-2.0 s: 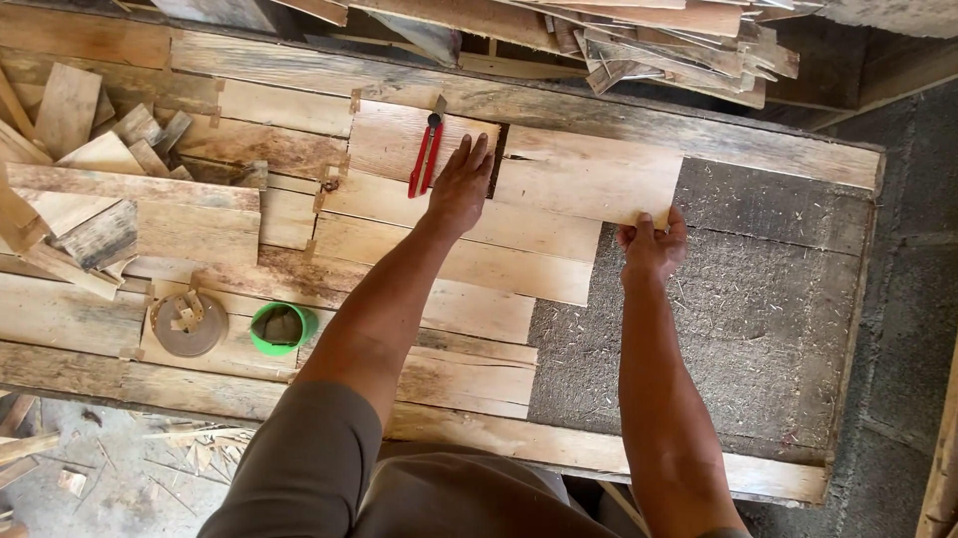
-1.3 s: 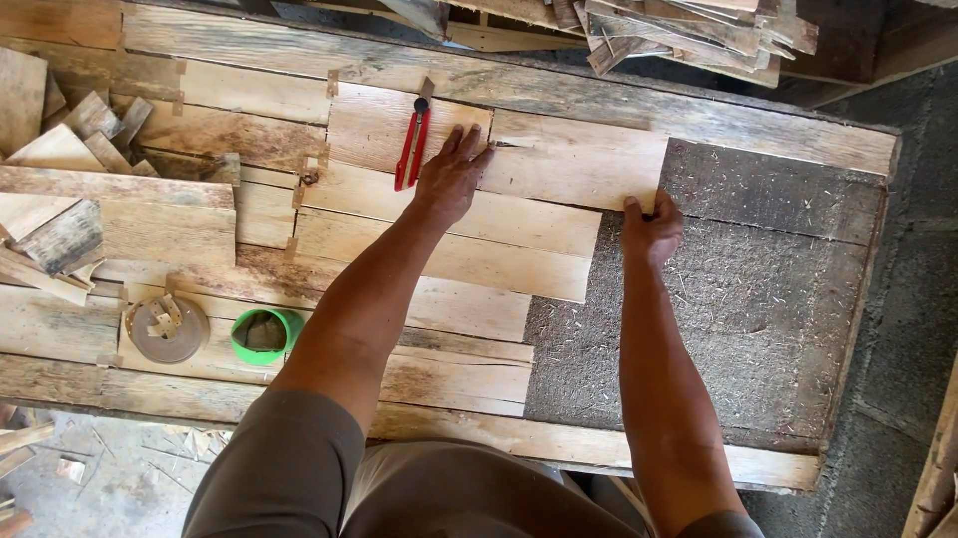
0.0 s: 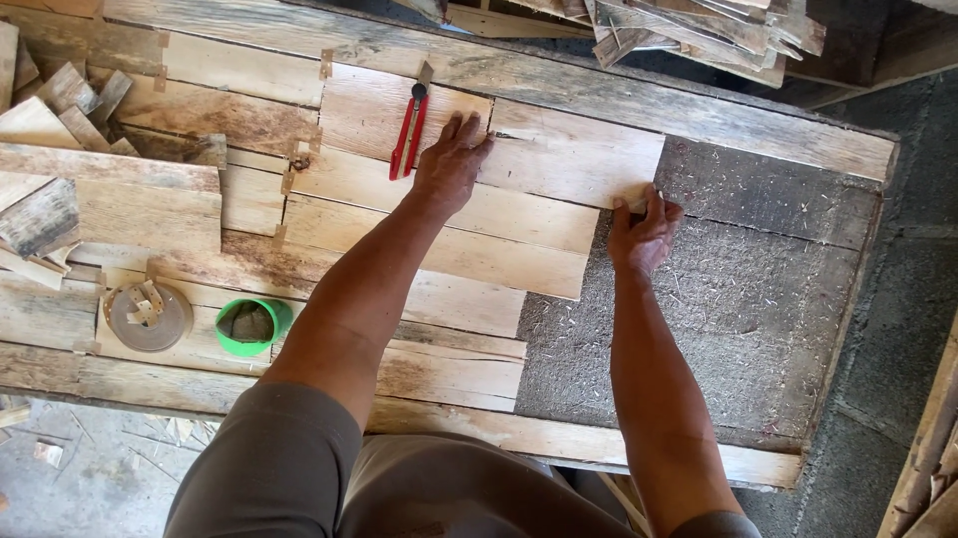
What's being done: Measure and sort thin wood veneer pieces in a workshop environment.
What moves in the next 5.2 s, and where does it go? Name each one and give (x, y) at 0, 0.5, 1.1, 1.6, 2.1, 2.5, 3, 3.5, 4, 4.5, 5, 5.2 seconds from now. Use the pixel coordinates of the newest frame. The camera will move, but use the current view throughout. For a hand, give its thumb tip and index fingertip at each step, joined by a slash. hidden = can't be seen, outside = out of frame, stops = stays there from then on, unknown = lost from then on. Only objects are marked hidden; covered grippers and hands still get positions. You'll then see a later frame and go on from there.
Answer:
pale rectangular veneer sheet: (572, 155) (569, 157) (567, 161) (568, 158) (557, 160) (557, 169) stops
short brown paper tape strip: hidden hidden hidden hidden hidden hidden hidden hidden (170, 296) (180, 341) (256, 384) (262, 376)
left hand: (471, 164)/(494, 133) (470, 166)/(492, 135) (475, 169)/(487, 138) (475, 169)/(487, 134) (471, 169)/(485, 135) (475, 173)/(480, 142) (383, 404)/(382, 402) (186, 358)/(187, 354) (202, 305)/(189, 291) (163, 336)/(173, 333) (248, 389)/(248, 389) (249, 388)/(251, 378)
right hand: (615, 202)/(644, 191) (612, 201)/(646, 190) (612, 205)/(647, 190) (621, 204)/(650, 188) (648, 257)/(688, 246) (631, 359)/(653, 352) (593, 326)/(591, 321) (382, 370)/(377, 356) (366, 377)/(364, 365) (319, 372)/(321, 364) (260, 377)/(267, 370) (267, 371)/(276, 366)

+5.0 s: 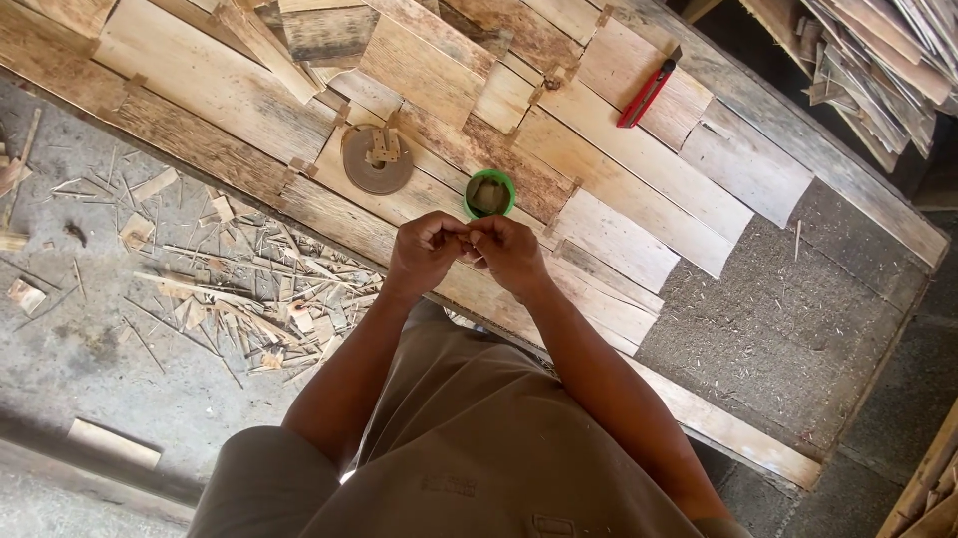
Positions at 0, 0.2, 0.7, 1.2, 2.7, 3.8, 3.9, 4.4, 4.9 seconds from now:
short brown paper tape strip: (465, 236) (479, 230) (493, 206) (494, 197) (500, 199) (487, 197) (489, 195) (586, 183) (654, 167)
left hand: (461, 237)/(466, 236) (470, 235)/(476, 227) (485, 205)/(484, 200) (499, 195)/(461, 187) (480, 195)/(473, 174) (474, 194)/(462, 174) (477, 196)/(461, 176) (574, 187)/(560, 166) (645, 168)/(636, 151)
right hand: (474, 231)/(468, 231) (482, 228)/(482, 230) (504, 207)/(501, 200) (507, 203)/(516, 192) (514, 199)/(525, 183) (515, 236)/(505, 193) (516, 226)/(516, 189) (600, 187)/(593, 184) (678, 169)/(655, 167)

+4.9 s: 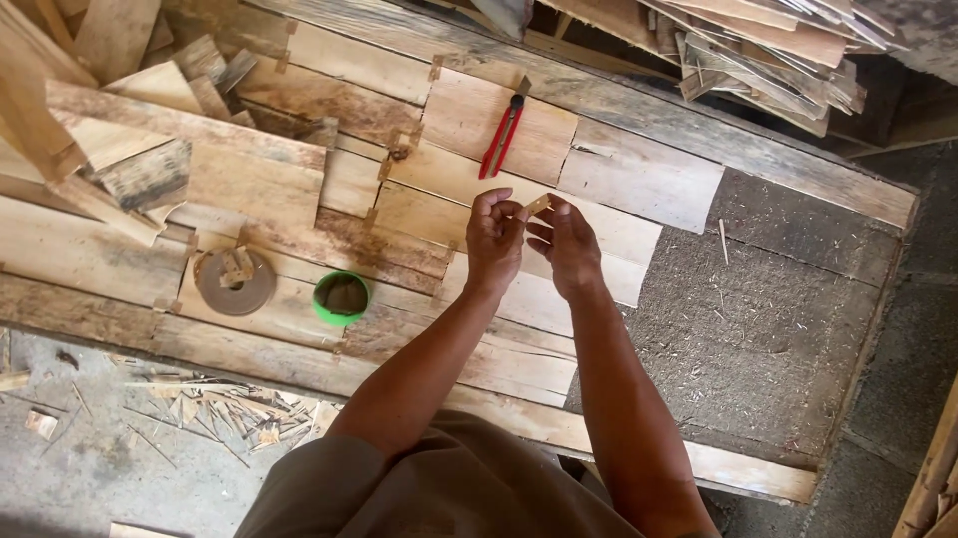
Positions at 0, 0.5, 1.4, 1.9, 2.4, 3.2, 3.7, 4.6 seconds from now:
short brown paper tape strip: (536, 205) (560, 165) (578, 110) (576, 116) (573, 114) stops
left hand: (524, 209)/(511, 192) (555, 164)/(543, 148) (558, 157)/(559, 124) (559, 155)/(560, 122) (556, 155)/(566, 114) (551, 161)/(567, 108) stops
right hand: (560, 203)/(542, 200) (572, 163)/(569, 163) (589, 99)/(586, 104) (583, 111)/(581, 110) (583, 106)/(585, 110) (584, 102)/(581, 106) (582, 105)/(581, 105) (561, 105)/(588, 108)

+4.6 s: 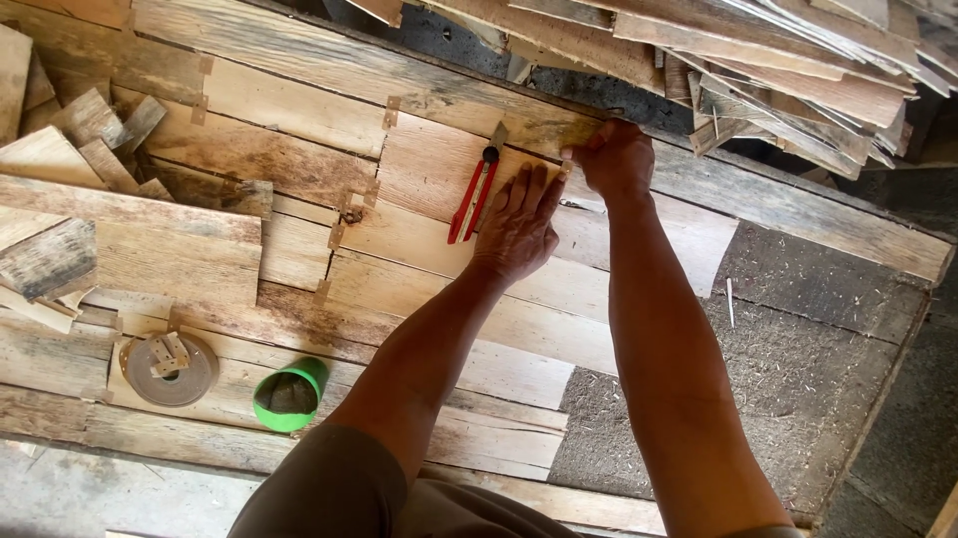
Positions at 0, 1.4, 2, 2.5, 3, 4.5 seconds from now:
short brown paper tape strip: (566, 164) (560, 165) (568, 153) (567, 163) (584, 199) (584, 199)
left hand: (545, 222)/(557, 167) (542, 216)/(545, 153) (544, 215)/(558, 162) (544, 217)/(547, 160) (536, 206)/(541, 152) (242, 479)/(247, 475)
right hand: (558, 151)/(589, 154) (553, 170)/(594, 135) (571, 132)/(594, 139) (562, 175)/(590, 137) (588, 418)/(590, 408) (285, 437)/(267, 404)

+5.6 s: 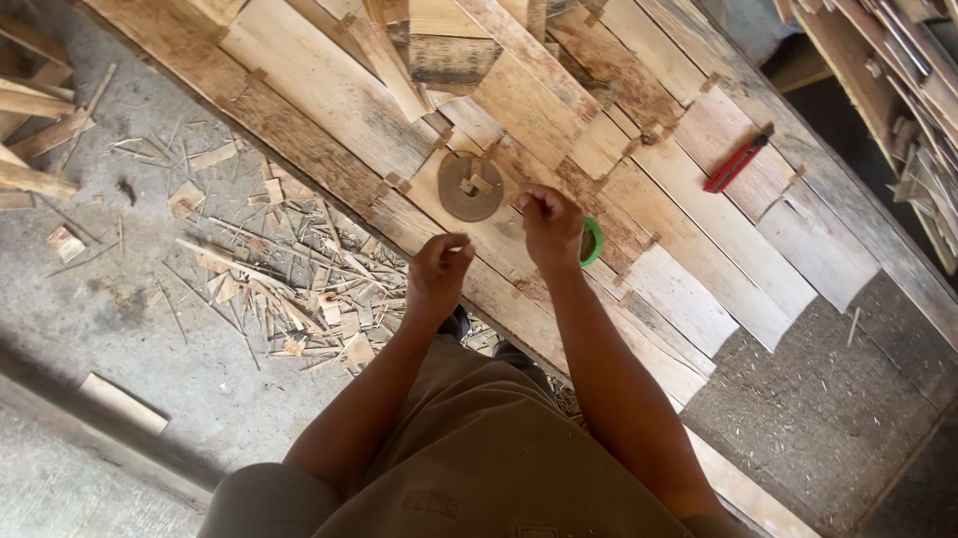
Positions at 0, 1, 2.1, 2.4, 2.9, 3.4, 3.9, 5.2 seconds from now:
short brown paper tape strip: (519, 199) (572, 246) (589, 252) (587, 246) (575, 243) (571, 244) (588, 244) (705, 226)
left hand: (471, 248)/(467, 240) (561, 239)/(561, 238) (574, 238)/(534, 216) (580, 238)/(565, 212) (559, 236)/(555, 211) (556, 237)/(556, 211) (572, 241)/(557, 217) (674, 234)/(696, 210)
right hand: (523, 197)/(520, 188) (584, 248)/(585, 250) (608, 257)/(627, 256) (602, 251)/(621, 243) (607, 255)/(621, 245) (577, 296)/(577, 244) (594, 261)/(602, 250) (713, 222)/(713, 225)

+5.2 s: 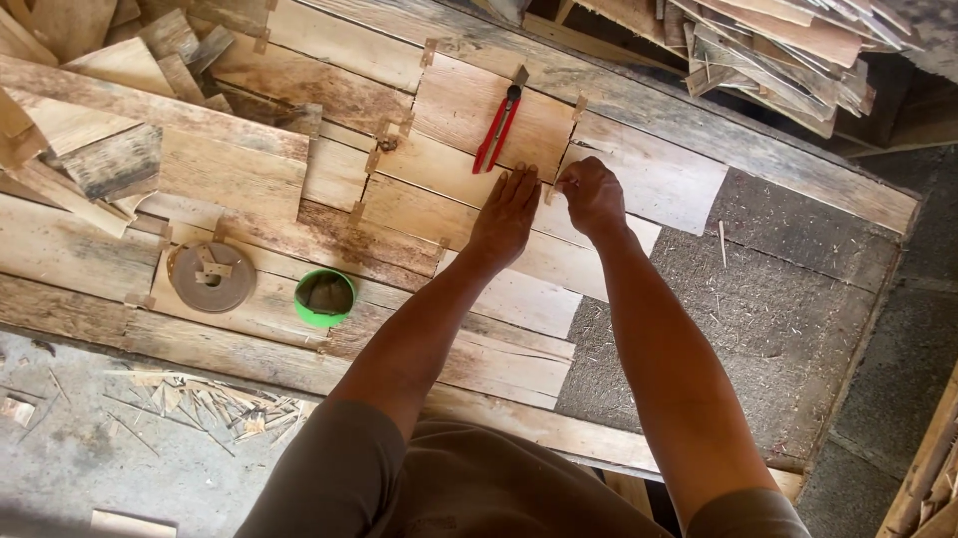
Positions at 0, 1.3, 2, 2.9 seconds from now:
short brown paper tape strip: (551, 193) (552, 172) (545, 179) (542, 185)
right hand: (561, 183)/(564, 184) (548, 166)/(570, 170) (542, 185)/(567, 162) (539, 201)/(560, 170)

